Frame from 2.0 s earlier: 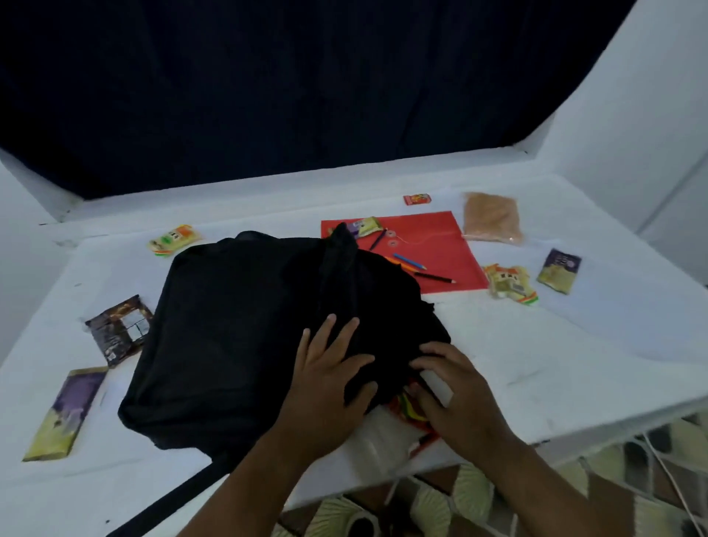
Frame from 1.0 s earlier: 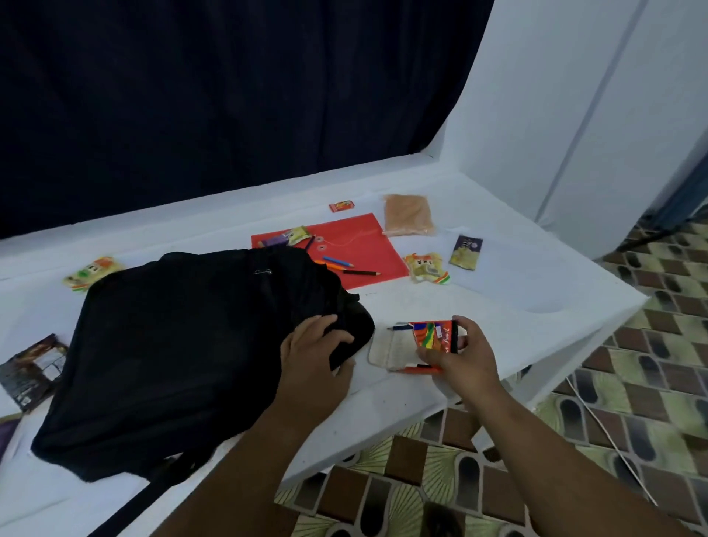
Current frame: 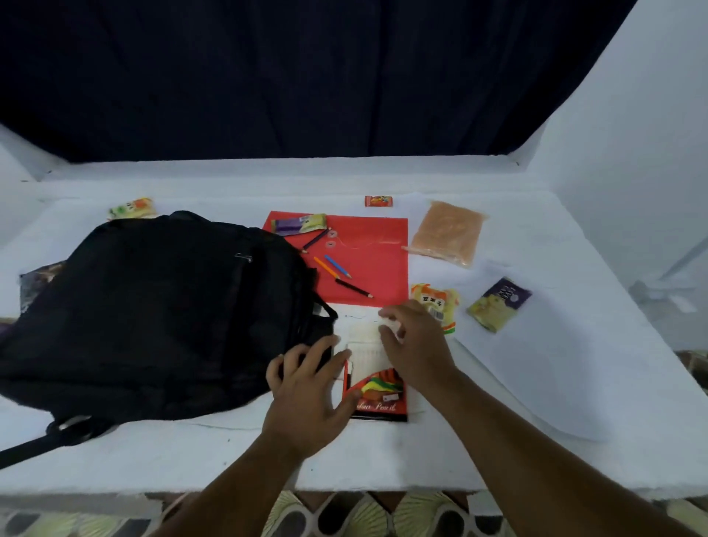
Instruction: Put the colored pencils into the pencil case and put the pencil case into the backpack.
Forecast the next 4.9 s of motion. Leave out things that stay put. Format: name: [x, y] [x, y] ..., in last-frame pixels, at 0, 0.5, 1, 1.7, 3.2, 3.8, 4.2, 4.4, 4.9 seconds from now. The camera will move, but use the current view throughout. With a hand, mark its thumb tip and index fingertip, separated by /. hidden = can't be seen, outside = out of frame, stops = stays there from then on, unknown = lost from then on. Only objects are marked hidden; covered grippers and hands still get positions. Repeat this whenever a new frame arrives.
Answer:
red colour pencil box: [376, 379] [374, 384] [375, 385] [374, 386] [374, 384] [380, 390] [382, 394] stops
black pencil: [354, 288] [361, 288] [389, 323] [388, 352] [401, 363] hidden hidden hidden [397, 357]
orange pencil: [326, 267] [326, 267] [326, 267] [326, 267] [326, 267] [332, 277] [335, 284] [341, 285] [373, 327]
left hand: [359, 388]/[350, 357] [358, 388]/[347, 355] [357, 389]/[345, 358] [356, 389]/[345, 359] [361, 391]/[349, 363] [328, 278]/[341, 261] [329, 278]/[333, 275] [331, 280]/[339, 279] [379, 329]/[386, 326]
right hand: [383, 327]/[379, 313] [376, 296]/[375, 297] [414, 311]/[403, 310] [390, 326]/[395, 310] [388, 355]/[390, 355] [389, 358]/[388, 348] [390, 355]/[390, 346] [390, 355]/[390, 346] [406, 343]/[390, 339]

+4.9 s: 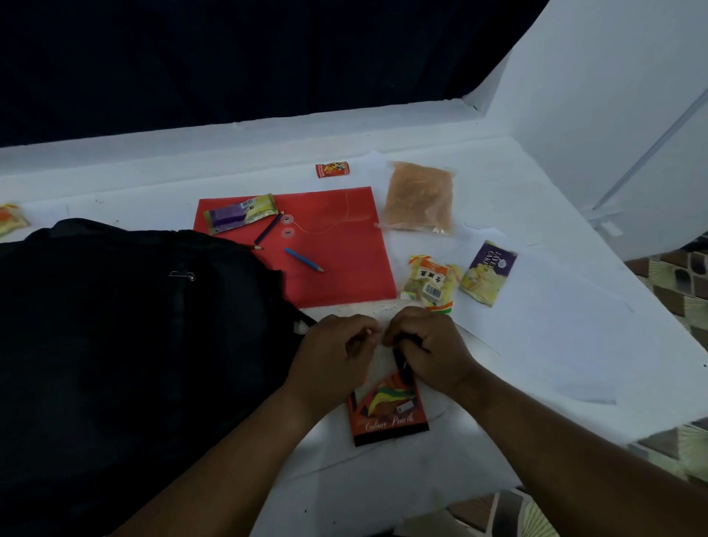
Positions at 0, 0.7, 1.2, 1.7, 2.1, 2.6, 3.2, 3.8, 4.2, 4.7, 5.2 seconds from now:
orange pencil: [366, 332] [383, 349] [393, 357] stops
light blue pencil: [304, 260] [304, 260] [304, 260] [304, 260] [304, 260] [308, 254] [318, 225] [357, 260] [398, 322] [395, 346] [393, 355]
dark purple pencil: [269, 228] [269, 228] [269, 228] [269, 228] [269, 228] [275, 219] [271, 231] [280, 241] [327, 320] [334, 327] [333, 325]
left hand: [375, 335]/[383, 329] [382, 347]/[376, 332] [394, 364]/[383, 345] [395, 362]/[386, 341] [364, 323]/[367, 310] [270, 240]/[272, 229] [264, 232]/[262, 233] [282, 267]/[292, 263] [350, 368]/[340, 341] [348, 369]/[338, 347] [350, 367]/[338, 347]
right hand: [405, 340]/[386, 340] [412, 333]/[393, 335] [417, 330]/[398, 325] [409, 328]/[393, 331] [403, 321]/[385, 317] [325, 266]/[326, 256] [331, 242]/[339, 249] [368, 283]/[379, 281] [395, 304]/[392, 287] [378, 345]/[381, 308] [379, 366]/[380, 338]

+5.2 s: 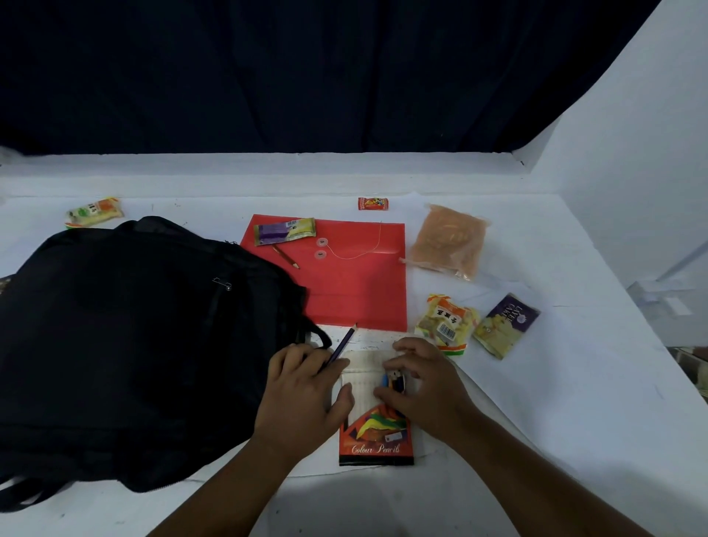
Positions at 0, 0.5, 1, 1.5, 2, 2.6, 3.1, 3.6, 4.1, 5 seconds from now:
dark purple pencil: [342, 344] [341, 345] [354, 342] [385, 368] [379, 364] [375, 377] [377, 380] stops
brown pencil: [285, 256] [285, 256] [285, 256] [285, 256] [285, 256] [285, 256] [285, 256] [285, 256] [308, 291] [362, 373]
left hand: [348, 387]/[342, 366] [348, 387]/[342, 364] [353, 370]/[363, 338] [374, 400]/[364, 371] [376, 401]/[361, 374] [372, 398]/[359, 362] [370, 398]/[359, 366] [332, 294]/[339, 289] [288, 266]/[302, 257] [359, 361]/[360, 339]
right hand: [375, 392]/[382, 366] [381, 394]/[382, 373] [392, 376]/[389, 360] [402, 351]/[397, 354] [383, 346]/[383, 337] [371, 386]/[371, 362] [377, 386]/[374, 370] [375, 331]/[373, 322] [373, 338]/[373, 338] [377, 338]/[374, 336]

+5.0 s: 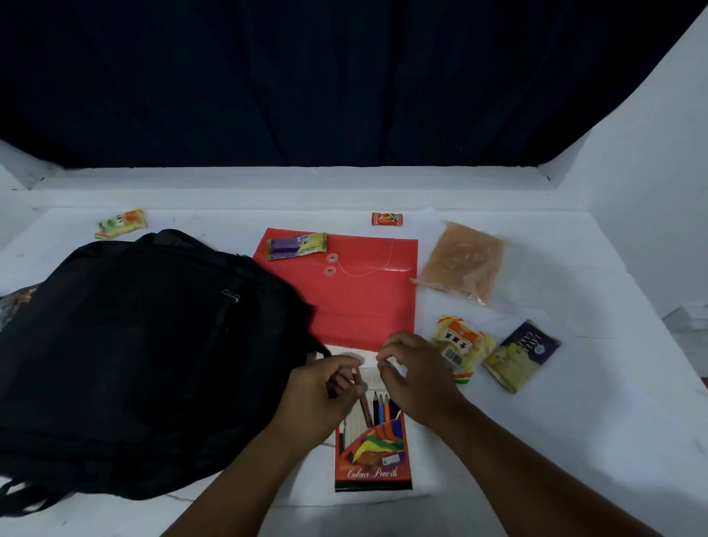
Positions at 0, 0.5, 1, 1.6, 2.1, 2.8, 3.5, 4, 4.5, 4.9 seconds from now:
black backpack: [144, 363] [144, 363] [144, 363] [144, 363] [153, 351] [87, 333] [66, 274] [95, 307] [115, 348] [129, 358]
yellow pencil: hidden hidden hidden hidden hidden [122, 402] hidden hidden hidden [408, 385]
pink pencil: hidden hidden hidden hidden hidden hidden [150, 341] [150, 341] [150, 341] [221, 365]
left hand: [361, 387]/[363, 364] [372, 405]/[374, 379] [378, 421]/[378, 395] [277, 384]/[280, 366] [199, 399]/[202, 372] [19, 301]/outside outside outside [175, 383]/[163, 343] [301, 429]/[312, 407]
right hand: [381, 363]/[379, 360] [380, 436]/[384, 370] [381, 438]/[384, 369] [348, 393]/[343, 366] [239, 342]/[268, 312] [62, 208]/[88, 187] [229, 337]/[210, 336] [193, 348]/[192, 362] [280, 423]/[298, 397] [394, 389]/[386, 361]

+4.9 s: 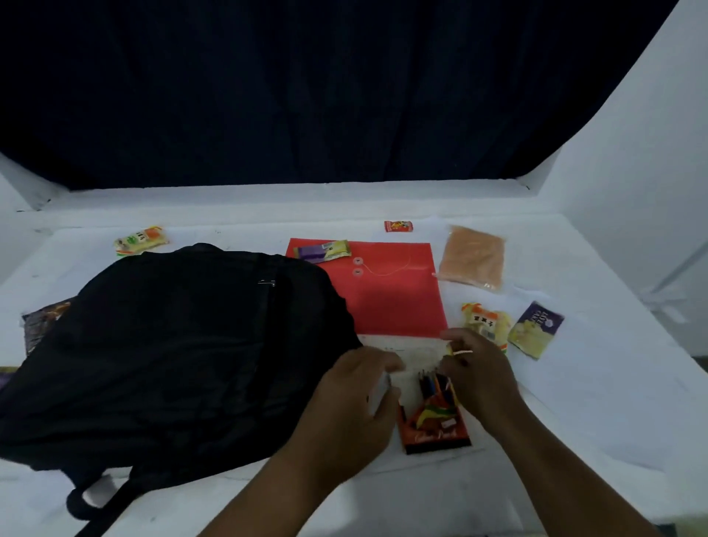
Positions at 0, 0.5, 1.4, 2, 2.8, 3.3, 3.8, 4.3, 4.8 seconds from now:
black backpack: [183, 360] [183, 360] [183, 360] [183, 360] [183, 360] [183, 360] [183, 360] [182, 359] [146, 358]
yellow pencil: [460, 353] [434, 373] [421, 386] [421, 380] [422, 386] stops
pink pencil: [279, 359] [349, 380] [393, 355] [400, 377] [413, 382] [419, 391] stops
left hand: [393, 388]/[401, 367] [380, 388]/[358, 379] [397, 377]/[408, 368] [400, 386]/[402, 366] [419, 386]/[413, 370] [417, 396]/[415, 377] [405, 382]/[410, 372] [338, 390]/[271, 331] [196, 327]/[203, 334]
right hand: [446, 361]/[436, 337] [426, 346]/[428, 335] [418, 366]/[411, 353] [414, 382]/[413, 363] [422, 375]/[416, 371] [427, 372]/[418, 372] [429, 362]/[420, 363] [391, 357]/[382, 358] [335, 347]/[325, 349]

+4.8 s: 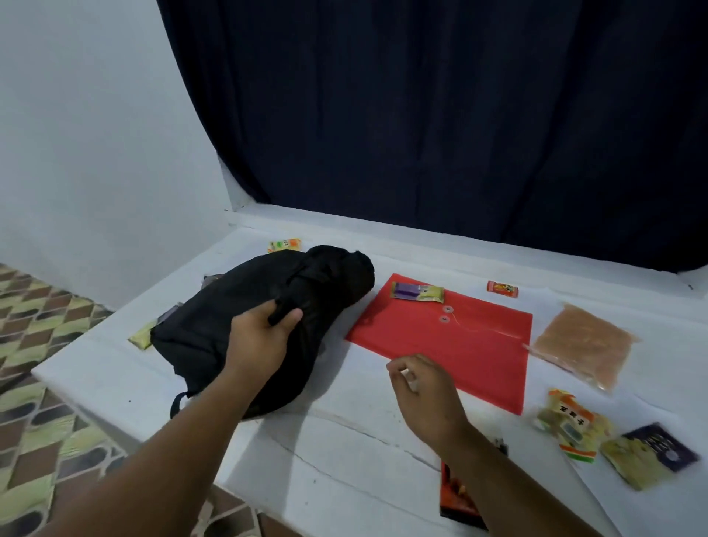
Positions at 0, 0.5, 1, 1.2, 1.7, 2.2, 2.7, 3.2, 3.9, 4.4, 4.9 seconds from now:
black backpack: [260, 327] [227, 255] [216, 248] [214, 250] [230, 259] [258, 313] [289, 337] stops
red colour pencil box: [462, 487] [462, 487] [462, 487] [462, 487] [462, 487] [462, 487] [462, 487] [462, 487] [480, 480] stops
green pencil: hidden [323, 299] hidden hidden hidden hidden hidden hidden [529, 467] [535, 475] [520, 456]
red pencil: hidden [303, 292] [303, 292] [303, 292] [308, 306] [371, 343] [484, 408] [457, 421] [467, 448] [460, 439] [467, 449]
left hand: [297, 311]/[300, 318] [189, 203]/[196, 217] [186, 190]/[194, 203] [184, 191]/[192, 203] [212, 206]/[216, 221] [307, 306]/[304, 295] [459, 404]/[460, 416] [448, 408]/[449, 429] [466, 451]/[463, 437] [460, 450]/[454, 416] [465, 453]/[458, 432]
right hand: [396, 372]/[386, 370] [317, 336]/[315, 321] [313, 308]/[319, 298] [313, 305]/[320, 297] [330, 312]/[324, 314] [397, 332]/[391, 347] [491, 426]/[491, 420] [511, 459]/[512, 452] [524, 476]/[528, 463] [520, 475]/[521, 460] [541, 458]/[530, 456]

